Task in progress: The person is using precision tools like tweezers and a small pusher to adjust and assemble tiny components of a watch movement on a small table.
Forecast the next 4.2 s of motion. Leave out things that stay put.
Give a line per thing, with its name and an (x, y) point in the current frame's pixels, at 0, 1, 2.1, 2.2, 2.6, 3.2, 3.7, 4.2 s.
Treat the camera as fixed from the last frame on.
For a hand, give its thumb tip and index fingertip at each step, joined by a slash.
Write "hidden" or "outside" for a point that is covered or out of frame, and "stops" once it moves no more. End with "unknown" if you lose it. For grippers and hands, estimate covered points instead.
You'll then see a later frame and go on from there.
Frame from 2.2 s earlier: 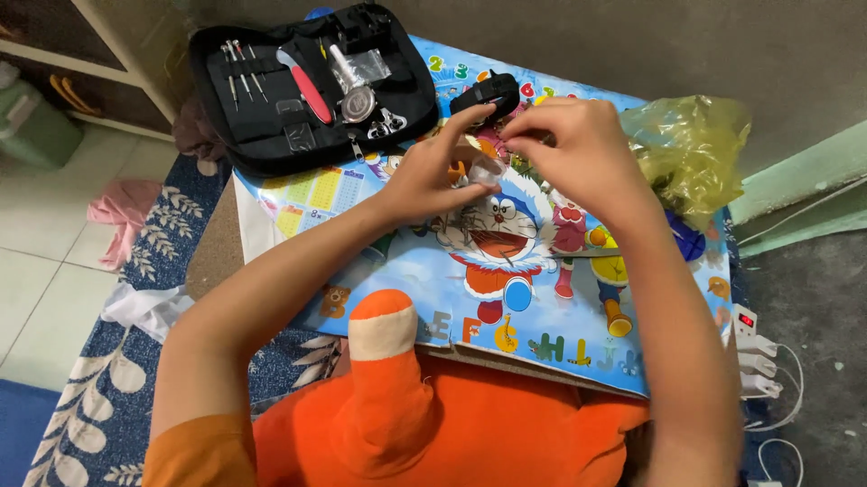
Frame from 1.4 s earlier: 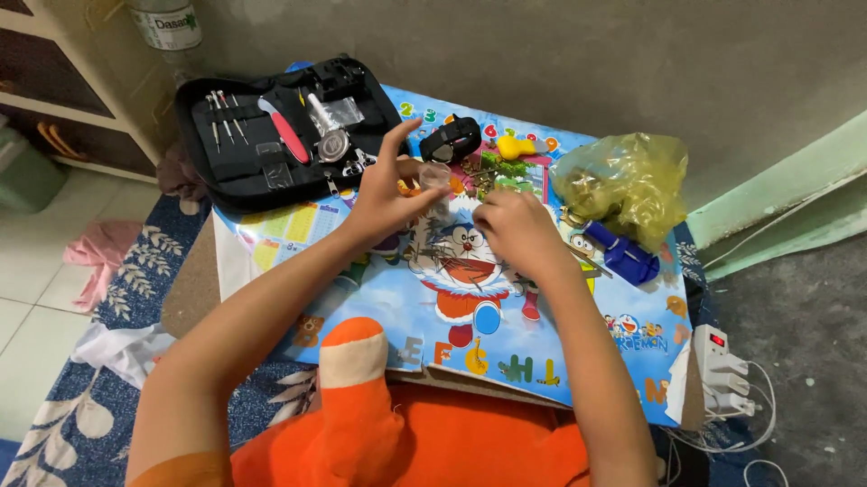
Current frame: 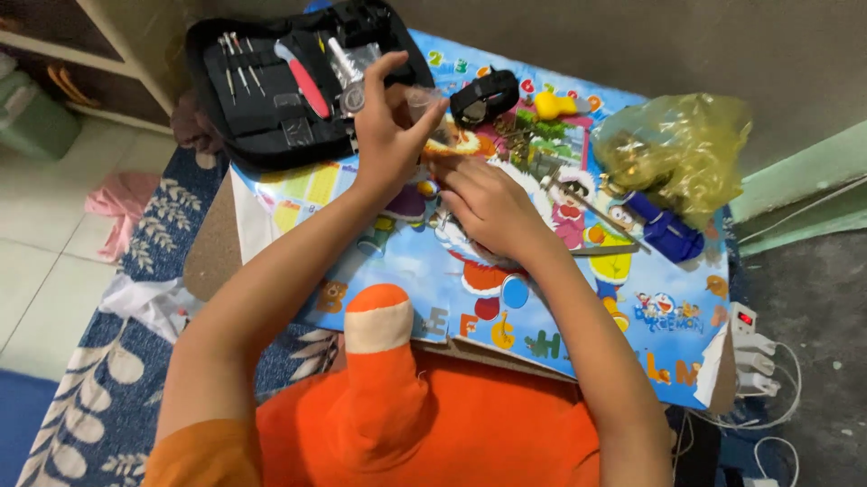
small clear plastic zip bag: (428, 111) (439, 125) (439, 125) (440, 124) (439, 126) stops
left hand: (443, 107)/(403, 57) (450, 118)/(421, 69) (453, 120)/(427, 73) (453, 119)/(426, 73) (452, 119)/(427, 74) (453, 119)/(437, 81) stops
right hand: (445, 194)/(440, 178) (421, 212)/(428, 176) (437, 280)/(459, 207) (420, 283)/(443, 209) (405, 289)/(403, 227) (476, 246)/(458, 217) (475, 239)/(471, 170) (461, 238)/(493, 196)

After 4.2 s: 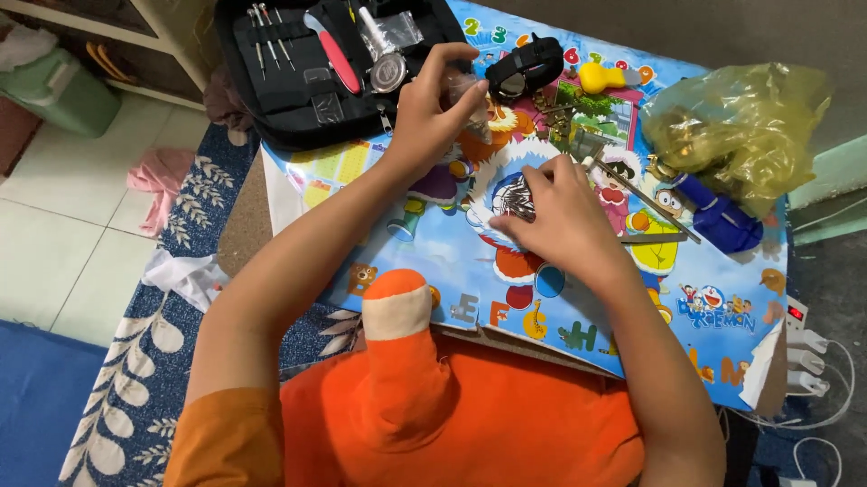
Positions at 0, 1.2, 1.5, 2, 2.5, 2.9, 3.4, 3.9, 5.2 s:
small clear plastic zip bag: (469, 106) (470, 108) (489, 125) (505, 160) (502, 163) (503, 162) (502, 150) (502, 144) (466, 105)
metal tweezers: (649, 238) (649, 238) (649, 238) (649, 238) (649, 238) (649, 238) (649, 238) (624, 235) (515, 148)
left hand: (482, 89)/(475, 55) (484, 97)/(478, 62) (502, 136)/(500, 74) (514, 178)/(527, 103) (510, 179)/(529, 111) (508, 180)/(528, 110) (513, 165)/(527, 106) (509, 155)/(523, 88) (477, 106)/(461, 63)
right hand: (493, 221)/(528, 176) (512, 204)/(507, 190) (519, 205)/(511, 196) (549, 158)/(545, 133) (520, 159)/(516, 136) (515, 159)/(515, 138) (517, 150)/(510, 135) (625, 246)/(625, 223) (487, 149)/(474, 149)

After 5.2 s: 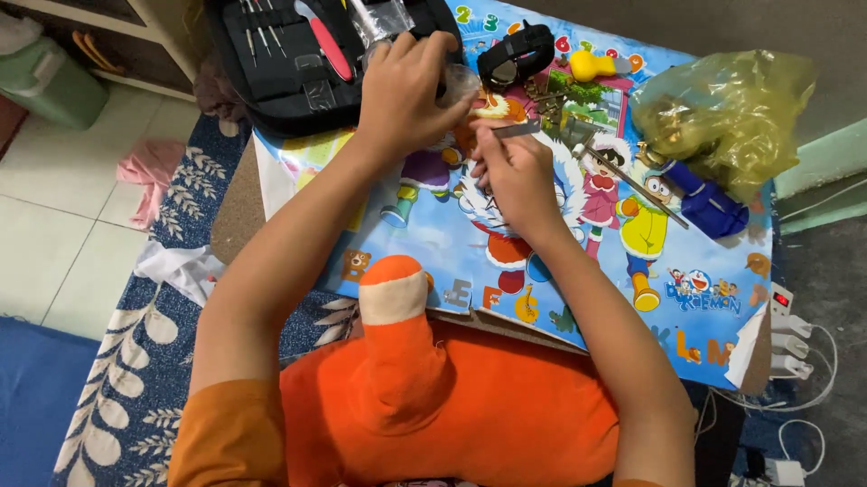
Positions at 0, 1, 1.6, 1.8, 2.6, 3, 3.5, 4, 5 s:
small clear plastic zip bag: (459, 89) (432, 130) (456, 111) (458, 109) (462, 130) (465, 120) (467, 129) (483, 114) (454, 94)
metal tweezers: (509, 131) (492, 151) (382, 196) (395, 190) (578, 102) (587, 86) (504, 149) (523, 142) (567, 74)
left hand: (469, 91)/(454, 47) (425, 153)/(392, 111) (450, 93)/(431, 100) (456, 87)/(434, 98) (472, 95)/(433, 118) (471, 97)/(439, 117) (475, 104)/(445, 123) (487, 138)/(493, 114) (472, 99)/(470, 84)
right hand: (480, 134)/(467, 135) (470, 142)/(467, 136) (376, 199)/(366, 189) (383, 192)/(386, 198) (549, 95)/(517, 103) (560, 104)/(535, 118) (487, 130)/(486, 129) (501, 125)/(496, 116) (531, 90)/(513, 115)

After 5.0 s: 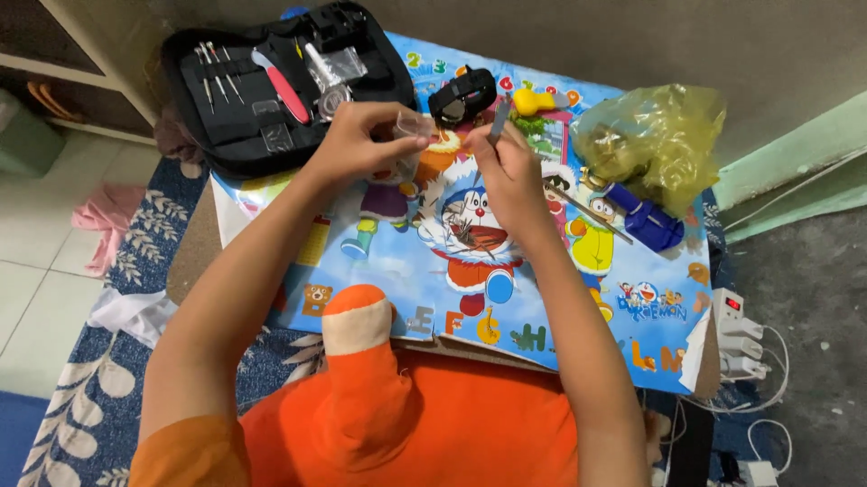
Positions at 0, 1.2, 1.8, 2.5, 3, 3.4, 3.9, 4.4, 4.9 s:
small clear plastic zip bag: (410, 139) (391, 117) (422, 153) (422, 150) (424, 148) (423, 145) (427, 149) (425, 157) (428, 159)
metal tweezers: (497, 124) (454, 177) (512, 151) (502, 152) (479, 166) (480, 165) (477, 163) (504, 155) (504, 155)
left hand: (427, 144)/(425, 130) (404, 118)/(400, 111) (428, 165)/(422, 146) (434, 161)/(402, 161) (434, 160)/(407, 156) (431, 159)/(408, 154) (434, 162)/(401, 157) (435, 170)/(412, 157) (436, 177)/(416, 161)
right hand: (476, 135)/(464, 156) (429, 176)/(444, 184) (479, 138)/(472, 181) (473, 147)/(490, 186) (455, 158)/(477, 191) (456, 160)/(474, 185) (457, 159)/(474, 189) (470, 143)/(479, 179) (473, 145)/(462, 183)

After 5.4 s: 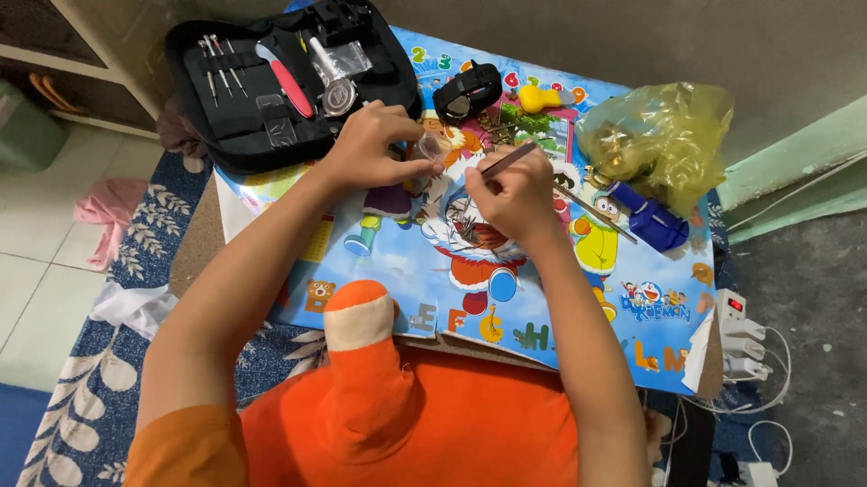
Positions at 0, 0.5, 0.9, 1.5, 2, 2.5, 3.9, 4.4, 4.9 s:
small clear plastic zip bag: (429, 154) (429, 154) (429, 152) (432, 158) (429, 157) (431, 160) (460, 184) (443, 131) (448, 134)
metal tweezers: (501, 164) (485, 165) (477, 165) (537, 131) (551, 129) (544, 178) (548, 203) (522, 200) (514, 208)
left hand: (441, 168)/(417, 158) (440, 168)/(417, 158) (440, 167)/(416, 156) (441, 174)/(416, 161) (439, 170)/(410, 161) (442, 175)/(417, 161) (468, 186)/(456, 188) (454, 138)/(450, 138) (455, 139)/(451, 142)
right hand: (464, 164)/(493, 197) (453, 172)/(479, 198) (451, 172)/(479, 201) (504, 127)/(492, 174) (511, 123)/(503, 170) (509, 171)/(518, 217) (512, 182)/(499, 209) (481, 191)/(506, 229) (479, 193)/(502, 226)

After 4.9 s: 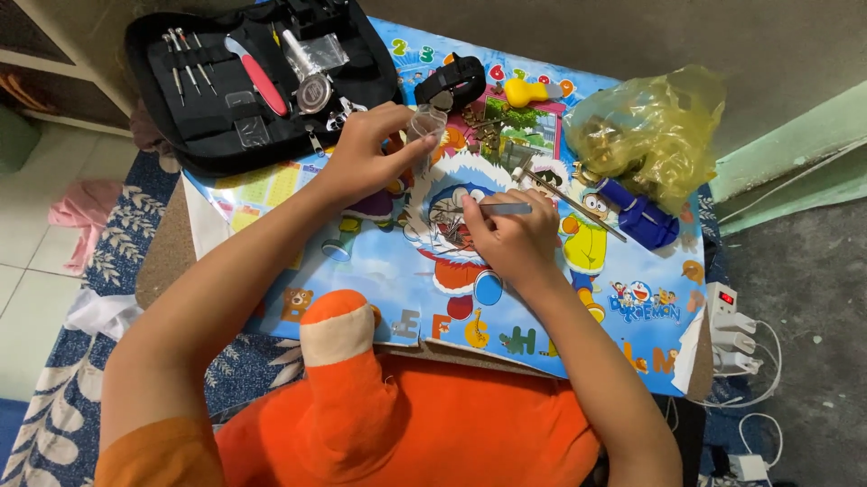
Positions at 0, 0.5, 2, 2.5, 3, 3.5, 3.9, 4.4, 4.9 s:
small clear plastic zip bag: (425, 133) (430, 143) (445, 172) (447, 168) (441, 166) (446, 180) (449, 190) (445, 203) (451, 195)
metal tweezers: (497, 208) (501, 212) (516, 212) (504, 207) (500, 205) (546, 210) (506, 213) (501, 197) (512, 202)
left hand: (433, 138)/(429, 141) (438, 155)/(430, 155) (444, 167)/(433, 170) (448, 167)/(438, 166) (447, 169)/(437, 164) (441, 182)/(433, 175) (442, 191)/(435, 184) (437, 188)/(429, 191) (439, 186)/(440, 184)
right hand: (459, 194)/(485, 228) (468, 192)/(487, 227) (482, 189)/(503, 231) (476, 189)/(494, 227) (467, 189)/(484, 219) (519, 175)/(500, 208) (460, 190)/(472, 220) (463, 185)/(467, 228) (470, 188)/(470, 220)

